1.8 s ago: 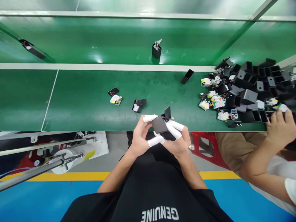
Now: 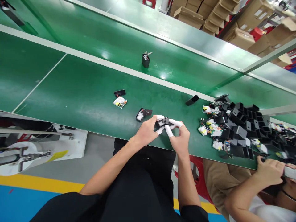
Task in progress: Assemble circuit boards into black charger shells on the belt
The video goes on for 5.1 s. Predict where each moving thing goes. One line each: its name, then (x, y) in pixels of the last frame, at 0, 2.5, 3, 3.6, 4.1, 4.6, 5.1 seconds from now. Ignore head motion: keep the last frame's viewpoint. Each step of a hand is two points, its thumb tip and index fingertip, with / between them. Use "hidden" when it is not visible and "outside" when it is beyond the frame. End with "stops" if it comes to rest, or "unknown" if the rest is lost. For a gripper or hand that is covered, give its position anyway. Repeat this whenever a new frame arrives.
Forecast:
black charger shell with board inside: (164, 123) (164, 126) (165, 125) (166, 128) (169, 126) (141, 110) (138, 95)
left hand: (161, 128)/(163, 120) (170, 135)/(165, 125) (170, 134)/(167, 124) (165, 131)/(164, 130) (161, 127)/(162, 128) (144, 113)/(141, 114) (145, 105)/(137, 101)
right hand: (168, 126)/(169, 120) (171, 129)/(171, 123) (170, 126)/(173, 120) (166, 129)/(167, 122) (170, 128)/(168, 123) (161, 124)/(162, 115) (172, 132)/(171, 126)

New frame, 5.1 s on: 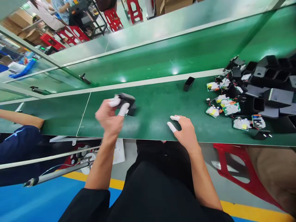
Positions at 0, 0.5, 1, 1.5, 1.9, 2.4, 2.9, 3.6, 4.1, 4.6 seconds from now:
black charger shell with board inside: (126, 102) (140, 111) (141, 114) (139, 113) (139, 113) (141, 113) (143, 113) (141, 104) (143, 114) (142, 119)
left hand: (133, 108)/(128, 106) (142, 112)/(138, 113) (143, 116)/(137, 116) (111, 119)/(119, 134) (140, 117)/(136, 119) (142, 117)/(143, 117) (145, 115)/(146, 116) (143, 110)/(142, 109) (135, 114)/(139, 110) (133, 120)/(137, 117)

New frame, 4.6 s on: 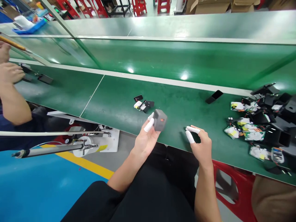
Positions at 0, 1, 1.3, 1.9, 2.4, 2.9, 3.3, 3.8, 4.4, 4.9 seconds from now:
black charger shell with board inside: (160, 120) (162, 123) (165, 127) (97, 101) (70, 90) stops
circuit board with wired black plug cover: (138, 104) (138, 104) (138, 104) (138, 104) (138, 104) (138, 104) (138, 105) (170, 145) (216, 143) (193, 131)
black charger shell: (214, 97) (214, 97) (214, 97) (214, 97) (214, 97) (214, 97) (214, 97) (214, 97) (212, 95) (169, 134)
black charger shell with board and loose cover: (147, 106) (147, 106) (147, 106) (147, 106) (147, 106) (149, 110) (148, 114) stops
left hand: (154, 120)/(156, 117) (158, 129)/(158, 126) (160, 132)/(160, 130) (87, 104)/(85, 102) (68, 90)/(55, 93) (127, 112)/(123, 107) (140, 108)/(136, 106) (165, 148)/(169, 140) (214, 101)/(216, 94) (182, 140)/(181, 130)
right hand: (188, 132)/(187, 129) (162, 118)/(165, 118) (163, 122)/(166, 120) (162, 124)/(165, 121) (153, 121)/(159, 115) (140, 114)/(145, 105) (146, 126)/(156, 110) (177, 152)/(167, 132) (221, 146)/(217, 137) (190, 137)/(193, 128)

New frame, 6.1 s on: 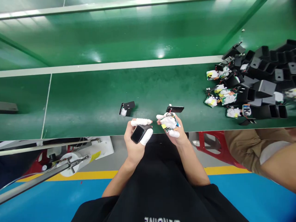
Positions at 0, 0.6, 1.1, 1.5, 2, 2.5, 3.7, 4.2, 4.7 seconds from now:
circuit board with wired black plug cover: (169, 122) (166, 129) (173, 113) (166, 122) (172, 126) (170, 131) (154, 127) (151, 127) (150, 126)
black charger shell: (140, 133) (148, 131) (150, 129) (151, 127) (156, 134) (155, 129) (148, 126) stops
left hand: (152, 128)/(146, 124) (159, 132)/(151, 125) (163, 131)/(157, 119) (162, 123)/(155, 121) (164, 130)/(161, 127) (162, 139)/(154, 121) (161, 134)/(148, 116) (162, 137)/(149, 117) (162, 133)/(150, 118)
right hand: (165, 133)/(164, 116) (174, 136)/(167, 122) (177, 109)/(170, 109) (168, 126)/(175, 120) (165, 135)/(172, 122) (171, 146)/(174, 121) (152, 141)/(159, 120) (151, 137)/(154, 122) (151, 136)/(152, 120)

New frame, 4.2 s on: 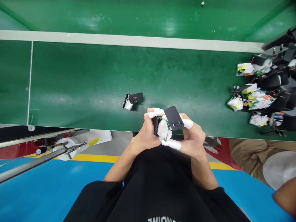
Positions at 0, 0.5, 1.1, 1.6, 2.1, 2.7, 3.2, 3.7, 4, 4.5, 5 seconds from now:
circuit board with wired black plug cover: (164, 129) (163, 128) (164, 128) (180, 140) (178, 140) (171, 137) (171, 134) (170, 130) (170, 127) (169, 117) hidden
black charger shell: (157, 126) (158, 126) (158, 125) (164, 130) (164, 133) (164, 131) (164, 131) (166, 129) (167, 129) (161, 129) (173, 115)
left hand: (174, 142)/(161, 116) (173, 136)/(162, 117) (171, 132)/(162, 119) (180, 148)/(167, 119) (182, 156)/(171, 119) (180, 148)/(170, 119) (183, 146)/(170, 123) (180, 137)/(169, 122) (180, 138)/(166, 123) (165, 117)/(163, 119) (169, 120)/(166, 106)
right hand: (161, 141)/(170, 125) (161, 139)/(168, 123) (160, 137)/(165, 120) (179, 159)/(197, 128) (171, 161)/(184, 133) (168, 149)/(183, 130) (165, 144)/(176, 126) (168, 134)/(176, 117) (169, 129)/(178, 115) (165, 140)/(172, 119) (181, 114)/(178, 108)

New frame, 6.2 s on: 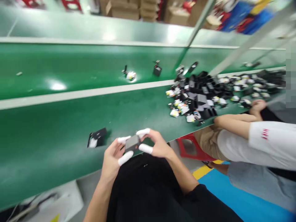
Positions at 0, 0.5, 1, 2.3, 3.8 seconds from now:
black charger shell: (133, 144) (140, 170) (138, 181) (143, 127) (140, 130)
circuit board with wired black plug cover: (131, 76) (131, 76) (131, 76) (90, 76) (125, 111)
right hand: (137, 148)/(137, 136) (151, 206)/(144, 174) (148, 210)/(145, 175) (141, 136)/(142, 132) (147, 163)/(145, 184)

